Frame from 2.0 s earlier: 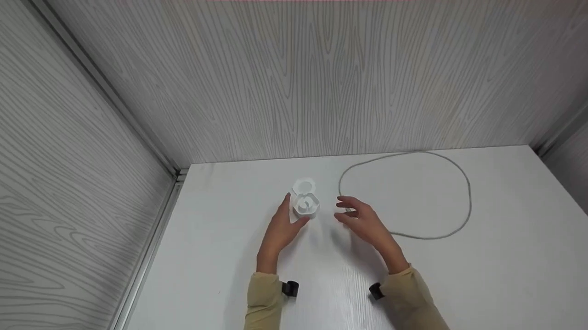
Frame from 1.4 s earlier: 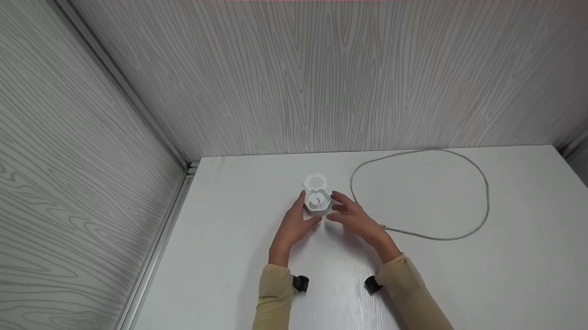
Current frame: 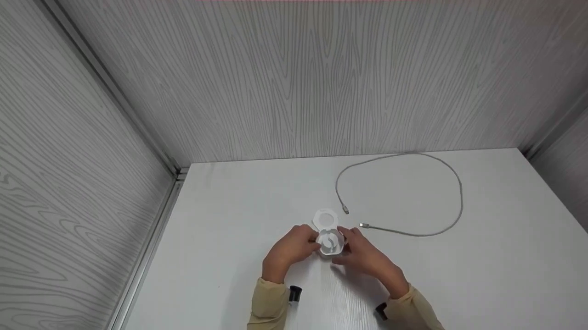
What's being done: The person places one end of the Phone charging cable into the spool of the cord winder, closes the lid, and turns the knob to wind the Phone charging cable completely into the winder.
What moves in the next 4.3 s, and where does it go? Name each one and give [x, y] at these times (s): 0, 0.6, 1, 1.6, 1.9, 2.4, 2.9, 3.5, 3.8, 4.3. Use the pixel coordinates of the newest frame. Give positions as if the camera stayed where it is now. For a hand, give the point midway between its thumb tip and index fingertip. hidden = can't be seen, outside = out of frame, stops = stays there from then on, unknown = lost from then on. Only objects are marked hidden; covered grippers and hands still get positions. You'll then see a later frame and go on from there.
left hand: [316, 243] [325, 237] [330, 243] [331, 243] [331, 244] [331, 245] [331, 240] [326, 233] stops
right hand: [330, 240] [330, 244] [330, 245] [330, 245] [330, 246] [330, 245] [333, 244] [363, 232] [389, 224] [399, 232]

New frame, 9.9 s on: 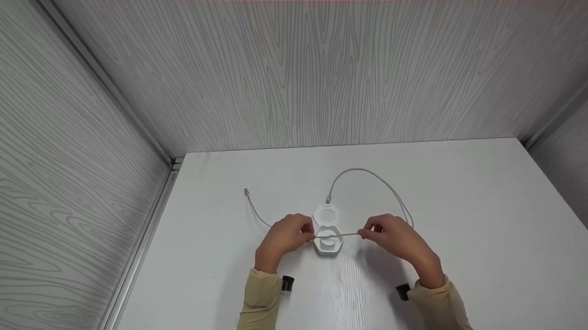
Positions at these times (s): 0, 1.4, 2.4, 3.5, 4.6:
left hand: [310, 233] [309, 236] [308, 238] [308, 240] [321, 227]
right hand: [356, 232] [351, 234] [336, 236] [346, 235] [347, 237]

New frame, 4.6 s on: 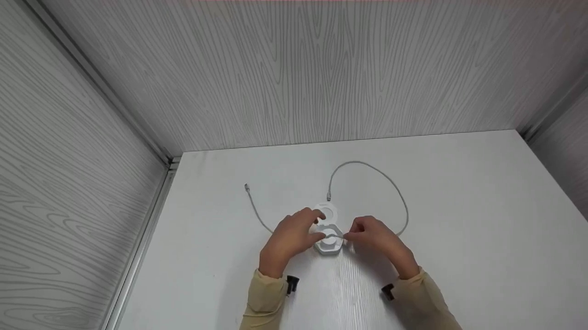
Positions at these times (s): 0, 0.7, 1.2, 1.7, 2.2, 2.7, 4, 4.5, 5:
left hand: [319, 224] [327, 233] [325, 234] [326, 235] [325, 235] [325, 235] [310, 233] [312, 235] [313, 226]

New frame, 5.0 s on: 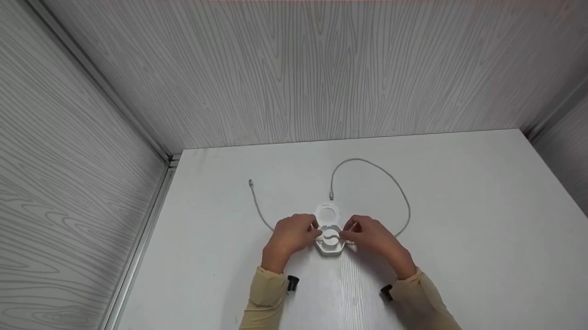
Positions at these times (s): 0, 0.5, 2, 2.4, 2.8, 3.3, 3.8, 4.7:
white hexagonal cord winder: [330, 240] [330, 240] [336, 236] [335, 236] [335, 237] [335, 237] [332, 237] [348, 221]
left hand: [314, 225] [311, 208] [327, 221] [320, 225] [320, 231] [323, 234] [322, 232] [324, 222]
right hand: [339, 230] [341, 208] [341, 220] [340, 225] [339, 225] [338, 226] [327, 233] [337, 219]

